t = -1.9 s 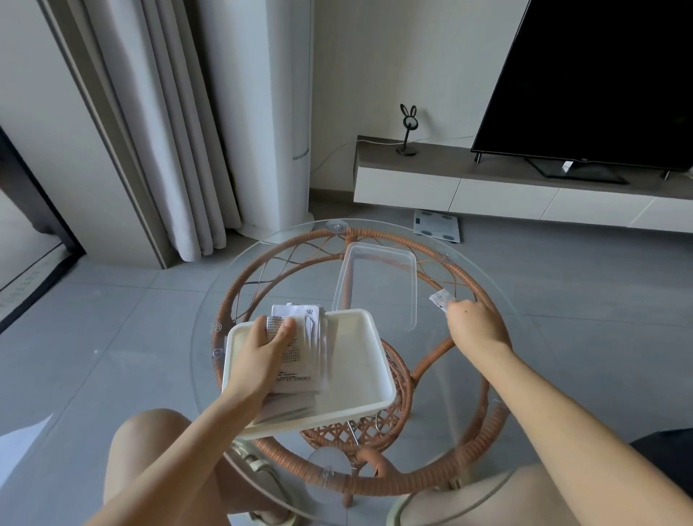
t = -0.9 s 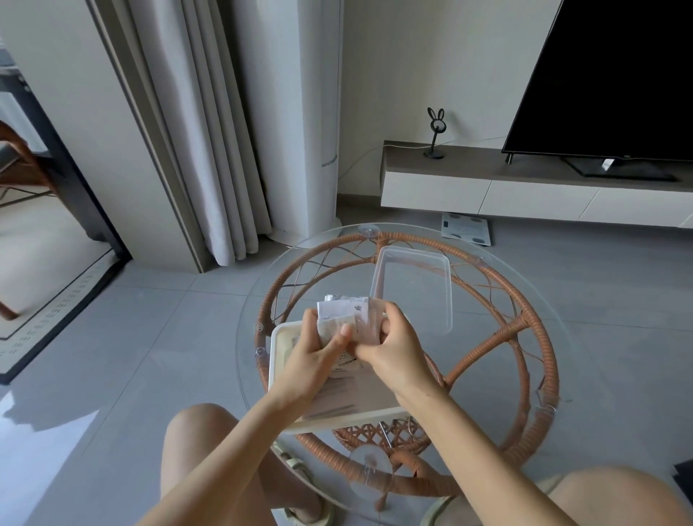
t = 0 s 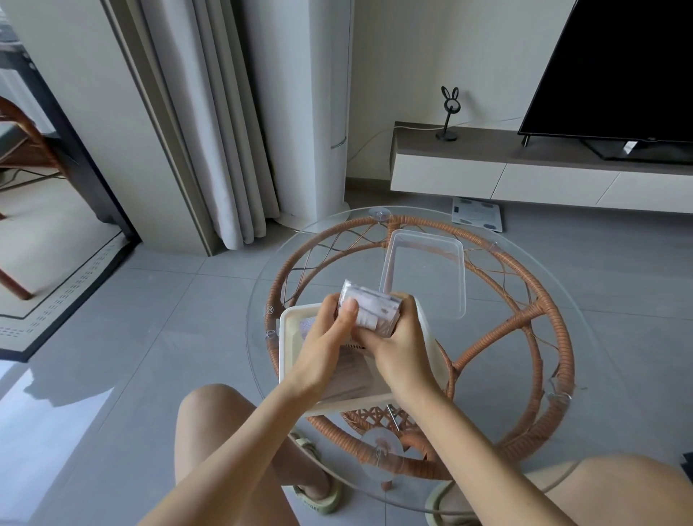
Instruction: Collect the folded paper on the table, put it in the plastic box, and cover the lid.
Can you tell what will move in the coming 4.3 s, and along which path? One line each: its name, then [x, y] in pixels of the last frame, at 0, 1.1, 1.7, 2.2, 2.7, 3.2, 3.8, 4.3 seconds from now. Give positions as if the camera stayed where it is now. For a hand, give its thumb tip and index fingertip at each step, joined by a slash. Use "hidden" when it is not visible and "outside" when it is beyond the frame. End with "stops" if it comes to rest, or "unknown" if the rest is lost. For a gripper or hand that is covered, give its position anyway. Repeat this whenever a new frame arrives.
clear plastic lid: [424, 273] [424, 273] [424, 273] [424, 273] [424, 273] [444, 286] [419, 277] [372, 336]
stack of folded papers: [369, 309] [394, 347] [366, 361] [368, 364] [370, 361] stops
left hand: [356, 297]/[367, 311] [337, 357]/[357, 346] [371, 357]/[373, 328] [368, 352]/[360, 330] [368, 355]/[365, 345] [371, 359]/[367, 343] [342, 361]/[365, 350] [367, 348]/[356, 352]
right hand: [348, 322]/[372, 301] [408, 335]/[403, 317] [385, 346]/[381, 329] [376, 361]/[378, 343] [440, 314]/[448, 302] [471, 317]/[463, 317] [489, 329]/[483, 323] [446, 355]/[444, 366]

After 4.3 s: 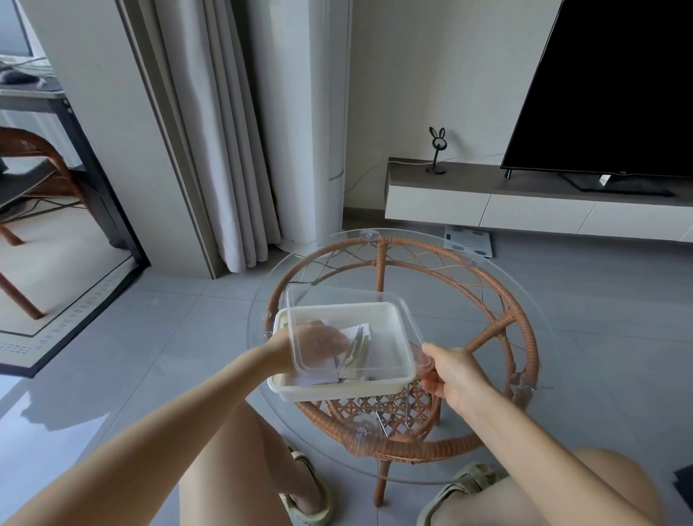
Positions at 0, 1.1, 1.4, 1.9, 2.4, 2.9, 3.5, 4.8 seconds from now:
clear plastic lid: [355, 330] [348, 326] [348, 335] [344, 345] [343, 344] [345, 338] [351, 315] [351, 315]
stack of folded papers: [354, 350] [356, 349] [357, 351] [357, 351] [357, 351] [357, 351] [353, 335] [351, 347]
left hand: [351, 341]/[342, 348] [325, 348]/[340, 334] [302, 311]/[307, 310] [291, 309]/[293, 295] [290, 325]/[274, 304] [355, 411]/[336, 319] [349, 365]/[340, 307] [340, 372]/[340, 306]
right hand: [421, 349]/[418, 358] [394, 350]/[402, 357] [392, 350]/[400, 356] [391, 347]/[401, 356] [392, 346]/[405, 359] [400, 340]/[411, 348] [346, 336]/[346, 336] [366, 338]/[366, 332]

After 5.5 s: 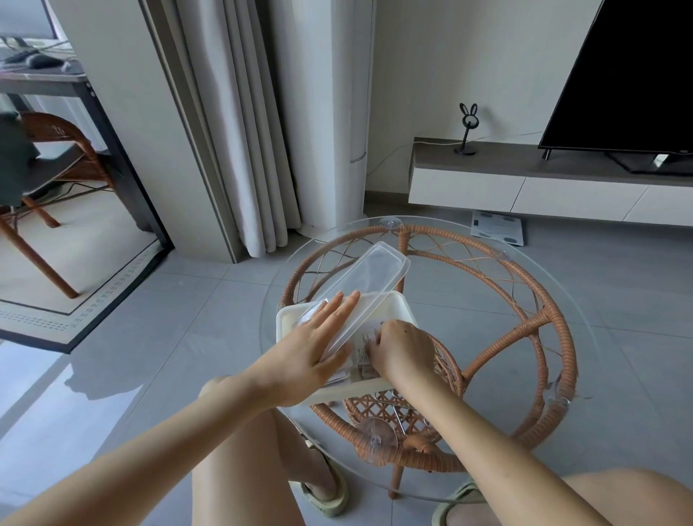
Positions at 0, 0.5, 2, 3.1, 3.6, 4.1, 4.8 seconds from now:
white plastic box: [353, 347] [353, 347] [353, 347] [353, 347] [353, 347] [360, 339] [365, 340]
clear plastic lid: [355, 298] [352, 300] [365, 315] [357, 336] [358, 338] [361, 334] [366, 336]
stack of folded papers: [368, 347] [371, 338] [381, 340] stops
left hand: [351, 341]/[359, 288] [347, 342]/[356, 290] [339, 368]/[362, 309] [362, 386]/[369, 357] [361, 389]/[372, 358] [299, 325]/[290, 314] [294, 312]/[299, 328]
right hand: [373, 333]/[381, 339] [385, 319]/[390, 328] [406, 321]/[400, 315] [422, 323]/[419, 312] [422, 330]/[420, 323] [425, 339]/[425, 341] [428, 354]/[430, 359]

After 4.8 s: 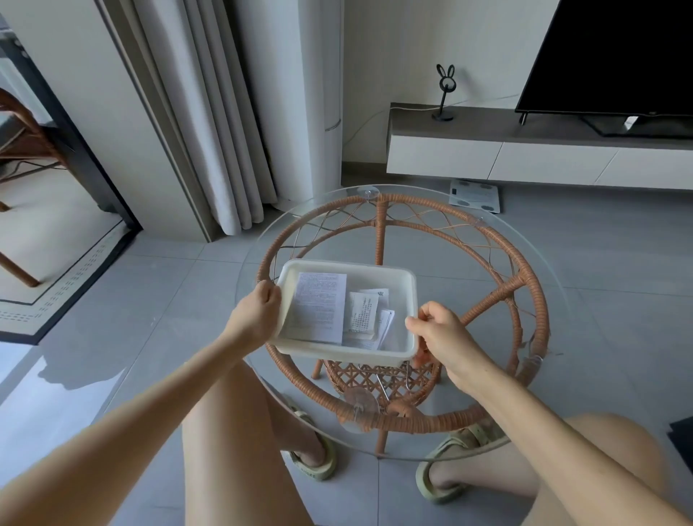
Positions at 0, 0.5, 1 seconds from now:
white plastic box: [345, 312] [340, 309] [371, 256]
clear plastic lid: [345, 308] [341, 306] [371, 252]
left hand: [270, 288]/[276, 305] [291, 252]/[295, 253] [317, 232]/[320, 234]
right hand: [408, 322]/[410, 327] [399, 264]/[396, 277] [438, 229]/[429, 245]

